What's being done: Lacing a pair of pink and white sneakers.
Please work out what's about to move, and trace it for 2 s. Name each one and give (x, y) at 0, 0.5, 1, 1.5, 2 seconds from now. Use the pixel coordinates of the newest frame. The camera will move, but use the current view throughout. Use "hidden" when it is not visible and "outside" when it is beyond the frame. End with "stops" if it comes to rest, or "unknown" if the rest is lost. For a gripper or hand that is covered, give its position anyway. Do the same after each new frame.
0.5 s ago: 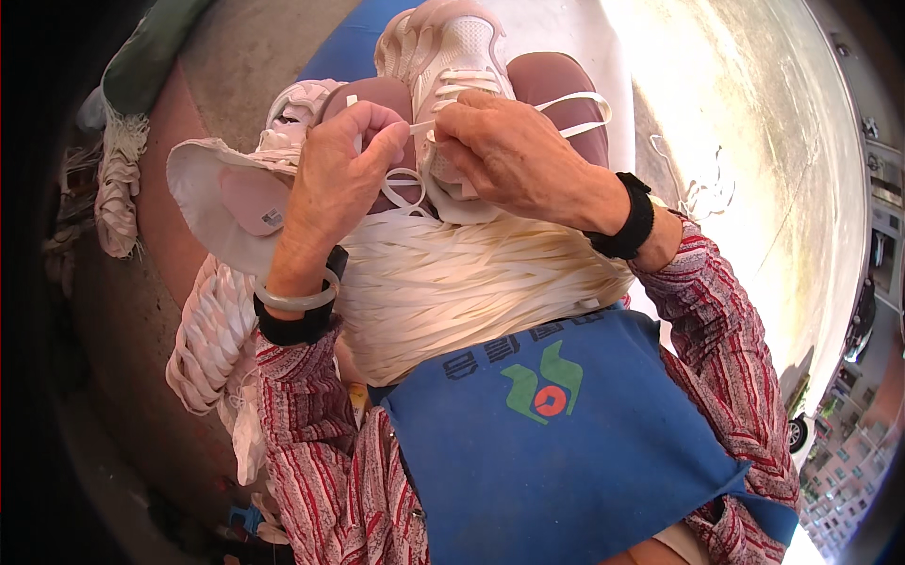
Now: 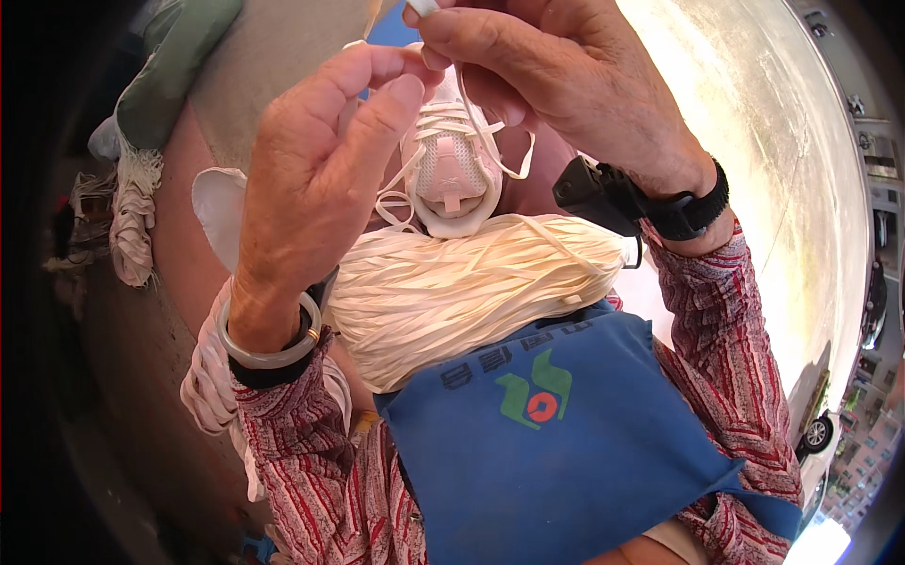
white shoelace: (470, 107) (447, 38) (462, 64) (447, 14) outside

